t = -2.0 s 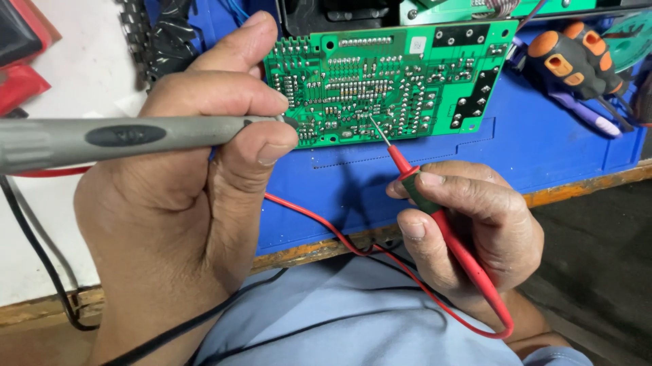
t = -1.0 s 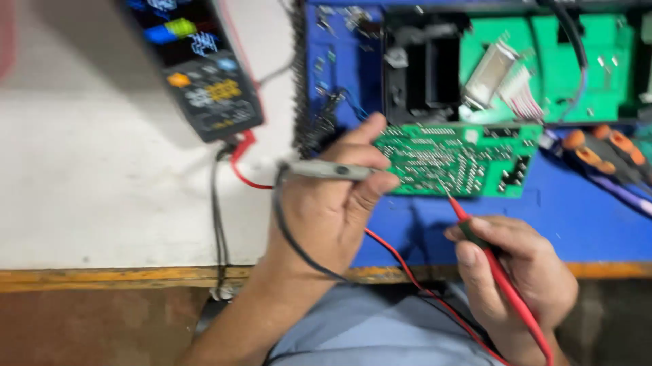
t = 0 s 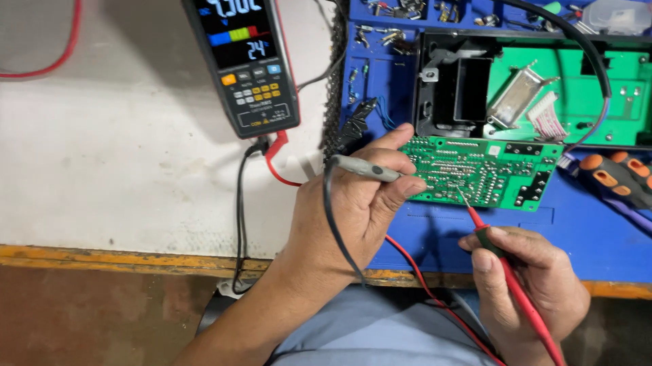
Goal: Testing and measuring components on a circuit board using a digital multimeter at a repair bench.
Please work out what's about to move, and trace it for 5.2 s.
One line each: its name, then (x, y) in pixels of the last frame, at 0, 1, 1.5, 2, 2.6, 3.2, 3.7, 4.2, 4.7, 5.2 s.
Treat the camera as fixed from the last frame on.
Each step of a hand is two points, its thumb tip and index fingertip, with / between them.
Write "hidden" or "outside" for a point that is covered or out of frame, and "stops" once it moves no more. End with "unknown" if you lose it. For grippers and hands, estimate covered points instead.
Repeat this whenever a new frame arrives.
red multimeter probe: (512, 284) (508, 282) (507, 283) (512, 282) (514, 279) (505, 281) (513, 291) (491, 280) (496, 283) (497, 287)
grey multimeter probe: (369, 169) (332, 157) (342, 171) (376, 170) (346, 155) (363, 150) (336, 144) (325, 173) (323, 176) (321, 170)
left hand: (417, 182)/(408, 171) (409, 168)/(405, 162) (412, 180)/(405, 168) (418, 182)/(408, 171) (412, 176)/(406, 168) (410, 162)/(396, 155) (405, 165)/(399, 158) (378, 173)/(383, 166) stops
right hand: (481, 252)/(498, 238) (475, 253)/(489, 240) (479, 257)/(489, 242) (487, 260)/(493, 238) (481, 246)/(489, 234) (477, 250)/(482, 231) (476, 255)/(485, 245) (462, 260)/(477, 246) (467, 265)/(482, 247) (470, 266)/(485, 248)

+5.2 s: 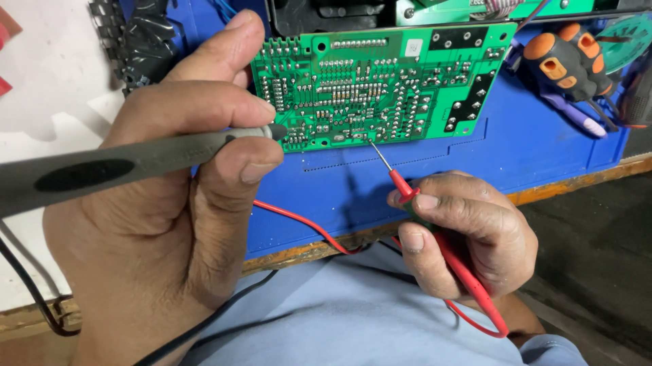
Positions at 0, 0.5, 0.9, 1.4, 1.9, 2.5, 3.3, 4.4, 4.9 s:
red multimeter probe: (448, 253) (443, 242) (447, 248) (443, 225) (448, 224) (446, 243) (439, 236) (442, 245) (440, 236)
grey multimeter probe: (87, 174) (85, 172) (108, 178) (206, 156) (205, 156) (79, 174) (88, 162) (75, 158) (61, 162)
left hand: (223, 154)/(241, 123) (233, 153)/(250, 122) (269, 152)/(279, 119) (269, 174)/(272, 131) (272, 172)/(271, 133) (256, 150)/(269, 119) (247, 132)/(266, 107) (241, 129)/(261, 104) (236, 155)/(257, 125)
right hand: (412, 227)/(430, 204) (408, 222)/(428, 193) (412, 222)/(429, 199) (418, 203)/(430, 174) (419, 197)/(425, 170) (405, 215)/(423, 197) (401, 210)/(418, 189) (404, 218)/(421, 193) (401, 213)/(420, 189)

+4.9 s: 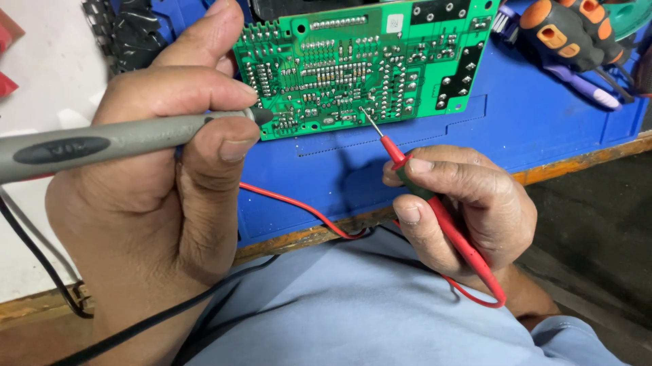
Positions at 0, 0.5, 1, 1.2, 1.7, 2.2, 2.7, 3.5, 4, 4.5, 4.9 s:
red multimeter probe: (444, 220) (444, 221) (457, 222) (456, 224) (457, 225) (460, 218) (456, 229) (462, 228) (473, 235) (462, 210) (460, 214)
grey multimeter probe: (65, 149) (67, 156) (68, 152) (73, 153) (68, 154) (167, 139) (143, 151) (81, 131) (130, 159) (196, 132) (188, 139)
left hand: (229, 139)/(252, 113) (234, 147)/(253, 120) (242, 147)/(258, 119) (241, 132)/(257, 107) (239, 128)/(253, 99) (253, 143)/(256, 109) (243, 149)/(250, 114) (239, 111)/(252, 86) (266, 140)/(266, 109) (269, 138)/(269, 114) (263, 145)/(262, 118)
right hand: (404, 199)/(421, 173) (403, 200)/(421, 175) (419, 201)/(437, 173) (418, 203)/(434, 173) (421, 201)/(437, 177) (428, 191)/(438, 159) (422, 198)/(435, 165) (423, 199)/(434, 180) (432, 203)/(440, 175) (434, 182)/(433, 158) (432, 185)/(433, 156)

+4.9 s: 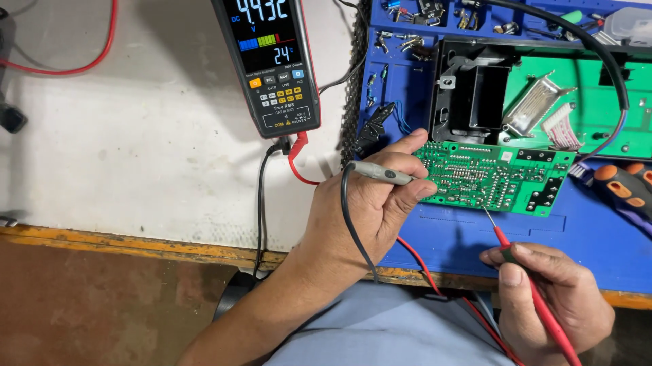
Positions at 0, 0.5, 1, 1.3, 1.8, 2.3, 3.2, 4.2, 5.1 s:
red multimeter probe: (536, 301) (539, 293) (534, 294) (539, 296) (570, 299) outside (648, 240) (646, 251) outside
grey multimeter probe: (384, 173) (346, 162) (365, 166) (372, 166) (365, 165) (352, 171) (352, 170) (385, 180) (349, 163)
left hand: (429, 184)/(421, 173) (417, 171)/(416, 162) (431, 168)/(427, 161) (428, 170)/(426, 163) (421, 175)/(420, 165) (407, 179)/(413, 165) (413, 177)/(418, 165) (430, 190)/(426, 178) (415, 169)/(415, 162)
right hand: (512, 268)/(517, 245) (504, 260)/(515, 246) (503, 271)/(516, 248) (507, 274)/(522, 250) (534, 271)/(560, 256) (649, 240)/(643, 202) (614, 228)/(601, 200) (629, 229)/(609, 208) (608, 216)/(595, 194)

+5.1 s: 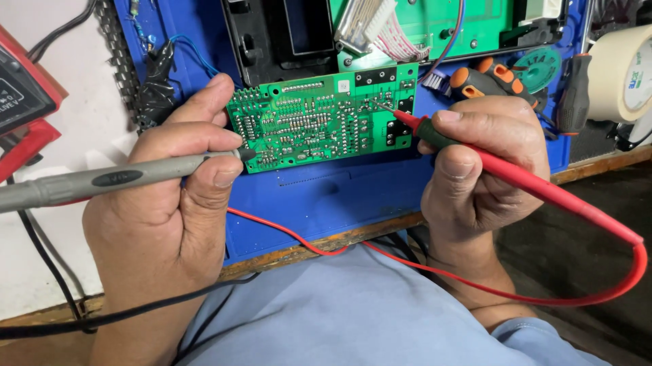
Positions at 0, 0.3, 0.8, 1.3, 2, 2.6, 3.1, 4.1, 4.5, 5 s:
red multimeter probe: (509, 171) (512, 171) (483, 153) (490, 154) (511, 178) (509, 177) (478, 153) (493, 183) (499, 182) (486, 175)
grey multimeter probe: (107, 180) (109, 185) (191, 177) (188, 176) (107, 189) (111, 182) (192, 169) (129, 194) (107, 188) (117, 190)
left hand: (225, 156)/(236, 138) (234, 163)/(242, 143) (257, 175)/(255, 153) (252, 175)/(253, 153) (228, 163)/(239, 147) (234, 158)/(244, 143) (254, 170)/(257, 151) (228, 181)/(238, 155) (216, 163)/(231, 142) (217, 168)/(232, 144)
right hand: (463, 156)/(449, 124) (463, 157)/(447, 127) (476, 154)/(460, 120) (480, 152)/(463, 119) (457, 160)/(445, 129) (458, 157)/(446, 127) (471, 157)/(455, 123) (449, 168)/(438, 134) (447, 163)/(432, 131) (456, 168)/(439, 131)

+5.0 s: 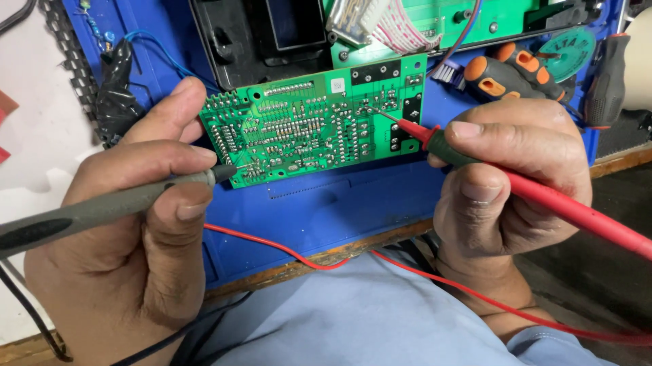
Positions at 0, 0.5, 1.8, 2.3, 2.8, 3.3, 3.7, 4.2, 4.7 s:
red multimeter probe: (525, 187) (527, 184) (538, 177) (541, 183) (543, 183) (542, 178) (541, 175) (543, 188) (432, 268)
grey multimeter probe: (53, 227) (61, 220) (50, 220) (25, 222) (12, 219) (10, 218) (11, 213) (11, 202) (46, 168)
left hand: (186, 190)/(209, 155) (187, 186)/(207, 151) (183, 185)/(206, 150) (184, 183)/(205, 151) (181, 183)/(202, 153) (180, 179)/(202, 150) (178, 173)/(197, 149) (179, 170)/(197, 147) (193, 154)/(209, 145)
right hand: (486, 179)/(462, 130) (498, 176)/(476, 131) (502, 163)/(485, 127) (501, 161)/(485, 124) (497, 161)/(483, 119) (494, 154)/(479, 118) (493, 152)/(477, 115) (507, 169)/(486, 124) (406, 250)/(405, 221)

